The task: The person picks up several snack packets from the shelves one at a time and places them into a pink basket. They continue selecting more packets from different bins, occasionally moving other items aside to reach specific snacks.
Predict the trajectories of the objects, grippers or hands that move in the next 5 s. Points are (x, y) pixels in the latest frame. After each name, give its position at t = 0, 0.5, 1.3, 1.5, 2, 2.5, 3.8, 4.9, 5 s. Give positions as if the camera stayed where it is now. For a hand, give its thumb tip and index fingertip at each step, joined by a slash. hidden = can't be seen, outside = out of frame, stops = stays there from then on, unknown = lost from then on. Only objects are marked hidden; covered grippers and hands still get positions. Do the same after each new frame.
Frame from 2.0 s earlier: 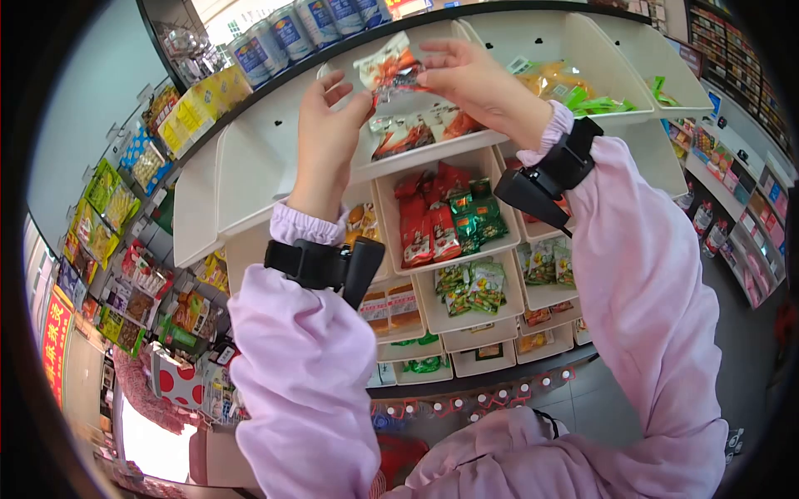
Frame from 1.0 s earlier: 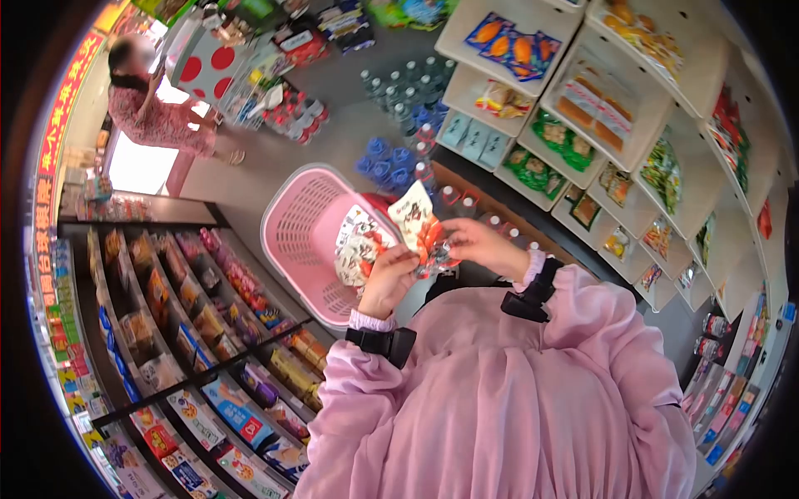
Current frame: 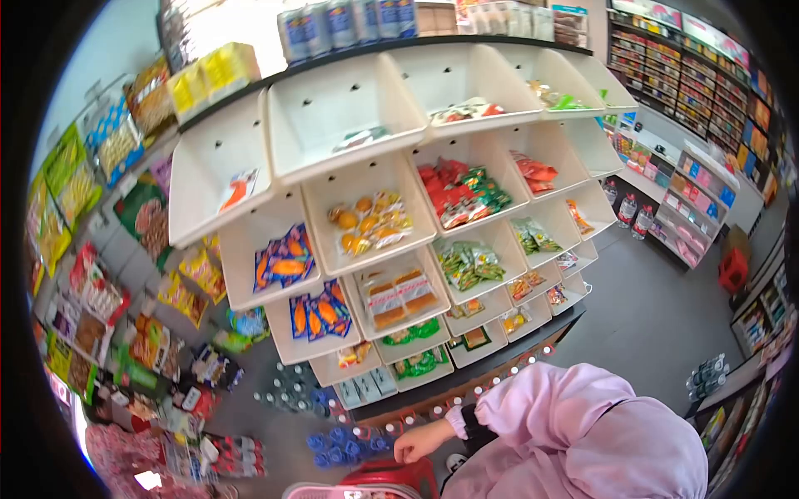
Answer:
white and orange snack packet: hidden hidden (498, 100) (489, 105) (499, 104) (526, 83) outside hidden hidden
left hand: (366, 494)/(363, 490) (367, 304)/(357, 282) (485, 107)/(472, 99) (487, 116)/(471, 104) (479, 110)/(468, 97) (493, 90)/(485, 88) outside (348, 404)/(342, 393) (382, 351)/(375, 336)
right hand: (411, 460)/(401, 461) (521, 175)/(511, 167) (504, 112)/(499, 104) (492, 116)/(489, 112) (493, 97)/(486, 84) (530, 88)/(520, 67) outside (446, 377)/(434, 377) (477, 321)/(462, 318)

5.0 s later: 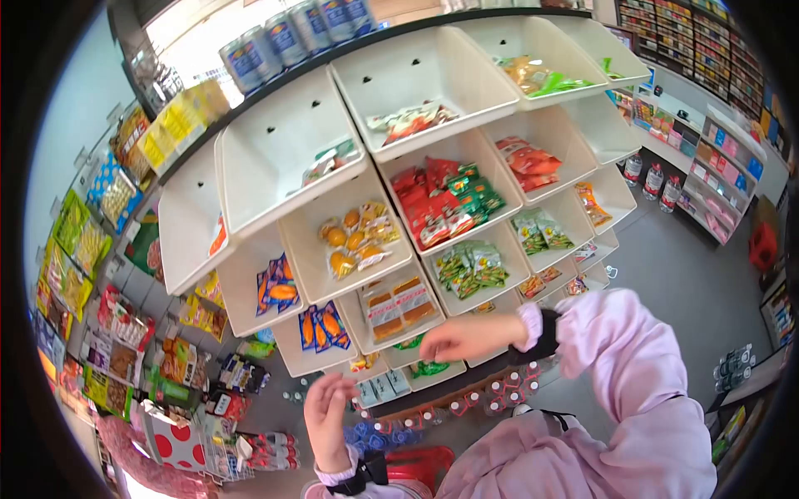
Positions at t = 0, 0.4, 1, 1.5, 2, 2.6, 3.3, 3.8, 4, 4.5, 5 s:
white and orange snack packet: (416, 121) (416, 121) (419, 124) (419, 111) (338, 129) (368, 495) outside hidden hidden hidden hidden
left hand: (340, 393)/(337, 377) (425, 148)/(432, 134) (398, 131)/(394, 126) (402, 88)/(385, 78) (361, 188)/(338, 164) outside/(383, 498) outside unknown
right hand: (440, 363)/(426, 358) (455, 107)/(441, 100) (442, 131)/(438, 127) (434, 81)/(430, 81) (419, 161)/(394, 138) (392, 487)/(381, 488) outside unknown

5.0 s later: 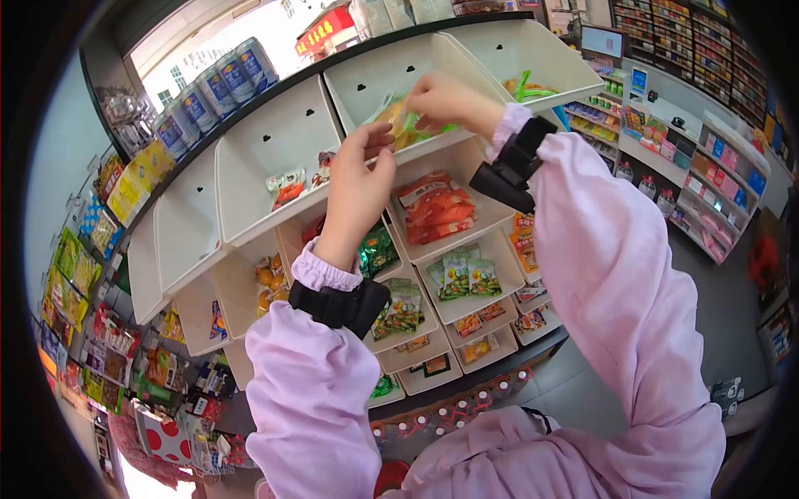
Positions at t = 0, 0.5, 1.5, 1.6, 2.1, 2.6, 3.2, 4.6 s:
green-edged clear chicken leg packet: (402, 121) (381, 200) (301, 490) outside outside outside hidden hidden
green-edged clear chicken leg packet: hidden hidden hidden hidden hidden hidden (393, 128) (402, 106)
left hand: (386, 151)/(387, 127) (372, 209)/(394, 188) (308, 497)/(309, 488) outside outside outside/(297, 496) (303, 361)/(300, 338) (389, 125)/(385, 110)
right hand: (403, 105)/(414, 109) (470, 190)/(459, 184) (322, 491)/(316, 486) outside/(311, 496) outside (332, 486)/(331, 485) (412, 271)/(401, 255) (401, 88)/(379, 60)

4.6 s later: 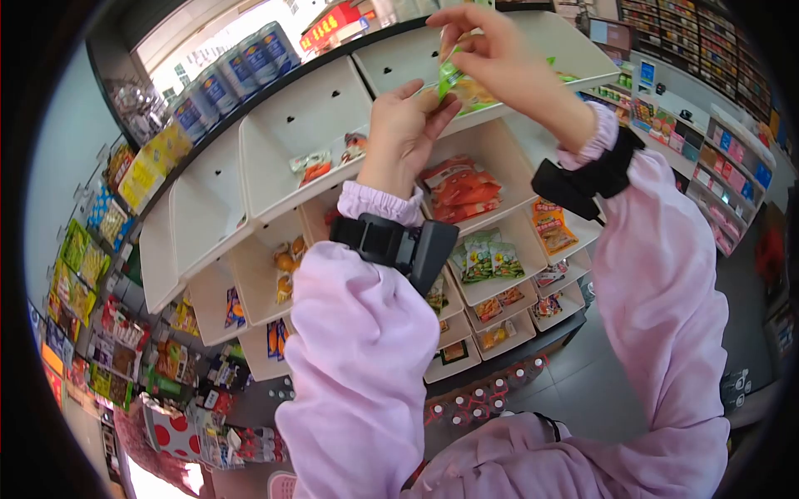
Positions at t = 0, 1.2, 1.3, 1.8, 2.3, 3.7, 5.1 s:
green-edged clear chicken leg packet: (452, 77) outside outside (311, 494) (305, 488) stops
green-edged clear chicken leg packet: hidden hidden hidden hidden hidden (468, 94) (415, 105)
left hand: (436, 96)/(427, 85) outside outside outside/(318, 498) (314, 498)/(312, 493) (450, 106)/(456, 88) (415, 130)/(415, 119)
right hand: (456, 58)/(435, 32) outside outside (329, 498)/(322, 493) outside (499, 79)/(491, 71) (469, 90)/(457, 73)

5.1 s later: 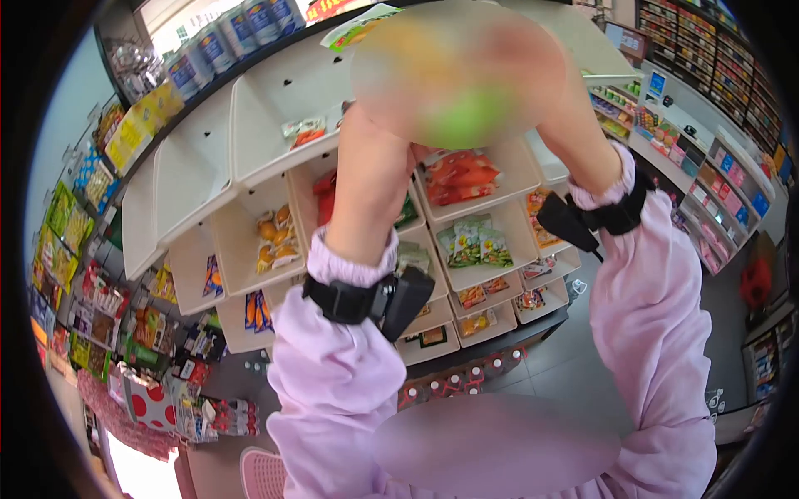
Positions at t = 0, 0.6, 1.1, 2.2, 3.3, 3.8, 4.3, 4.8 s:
green-edged clear chicken leg packet: (424, 72) (310, 382) (301, 467) (303, 484) hidden hidden hidden hidden
green-edged clear chicken leg packet: hidden hidden hidden hidden (442, 73) (437, 75) (448, 90) (299, 350)
left hand: (424, 96)/(424, 86) (318, 411)/(308, 394) (305, 483)/(301, 473) (306, 498)/(303, 493) (398, 263)/(398, 225) (452, 164)/(449, 128) (426, 141)/(442, 118) (320, 378)/(298, 350)
right hand: (487, 63)/(477, 43) (344, 397)/(336, 393) (314, 467)/(310, 466) (319, 481)/(318, 482) (478, 74)/(482, 71) (452, 64)/(467, 70) (542, 67)/(533, 70) (365, 375)/(360, 366)

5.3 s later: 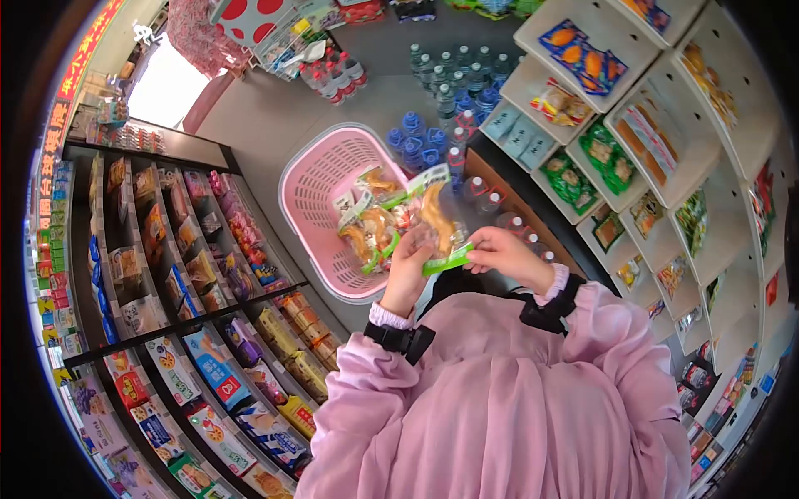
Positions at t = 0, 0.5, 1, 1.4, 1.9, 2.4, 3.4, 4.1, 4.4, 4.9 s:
green-edged clear chicken leg packet: (436, 220) (362, 217) (379, 224) stops
green-edged clear chicken leg packet: hidden hidden hidden hidden hidden hidden hidden (772, 302) (688, 274) (544, 237)
left hand: (432, 245)/(431, 225) (356, 229)/(358, 220) (355, 229)/(352, 224) (423, 197)/(425, 189) (708, 272)/(711, 262) unknown
right hand: (470, 253)/(469, 249) (373, 222)/(376, 221) (394, 227)/(390, 224) (479, 235)/(473, 230) (728, 334)/(727, 324) unknown

